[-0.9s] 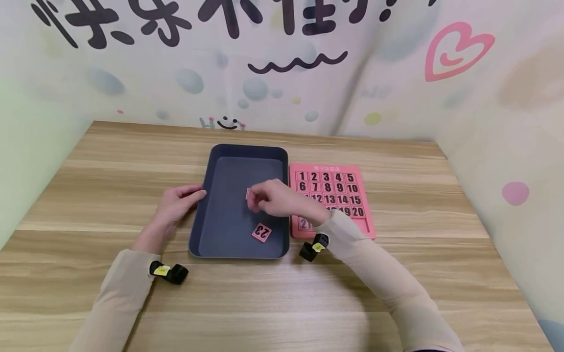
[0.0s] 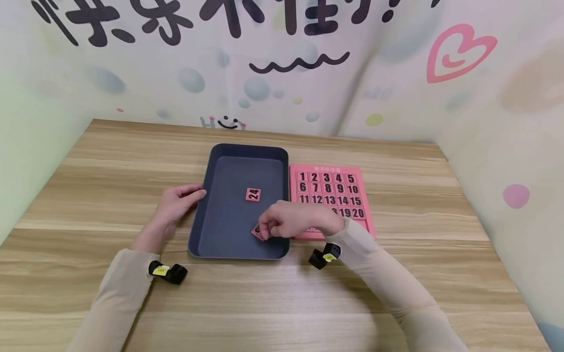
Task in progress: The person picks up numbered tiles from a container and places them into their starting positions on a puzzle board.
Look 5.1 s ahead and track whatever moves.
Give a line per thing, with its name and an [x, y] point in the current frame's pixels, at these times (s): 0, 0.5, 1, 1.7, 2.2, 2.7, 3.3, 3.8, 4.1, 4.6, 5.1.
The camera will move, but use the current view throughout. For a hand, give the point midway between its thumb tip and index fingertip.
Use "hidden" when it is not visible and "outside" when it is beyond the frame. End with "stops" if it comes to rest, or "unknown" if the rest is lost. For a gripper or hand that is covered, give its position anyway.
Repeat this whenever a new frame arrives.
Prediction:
pink number 23 tile: [261, 231] [248, 214] [247, 211] [244, 213] [241, 214] [240, 216] [240, 202] [279, 194] [313, 202] [336, 221] [335, 225]
right hand: [269, 233] [254, 218] [240, 206] [242, 215] [242, 214] [243, 216] [242, 203] [283, 196] [316, 203] [338, 222] [337, 224]

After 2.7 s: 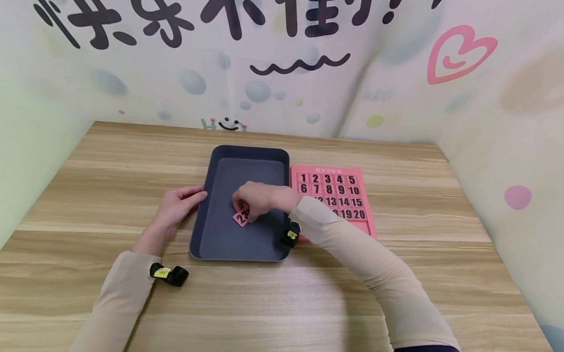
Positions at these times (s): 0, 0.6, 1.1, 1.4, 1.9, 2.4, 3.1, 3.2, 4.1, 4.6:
pink number 23 tile: [241, 217] [241, 204] [280, 196] [314, 203] [337, 223] stops
right hand: [244, 218] [243, 204] [284, 197] [318, 205] [339, 224] [338, 226] [306, 202] [293, 195] [247, 179] [250, 190]

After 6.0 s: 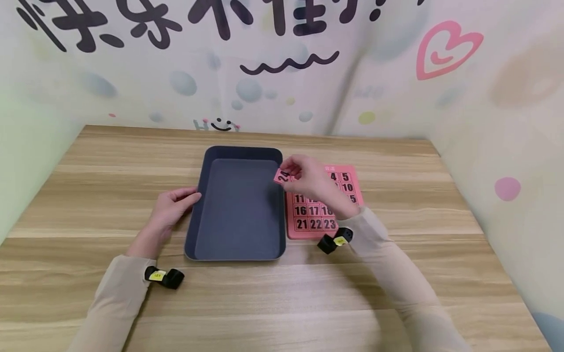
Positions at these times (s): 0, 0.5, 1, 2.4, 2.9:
pink number 24 tile: [283, 176] [333, 194] [343, 217] [345, 221] [343, 224]
right hand: [282, 178] [326, 195] [339, 216] [347, 223] [346, 223]

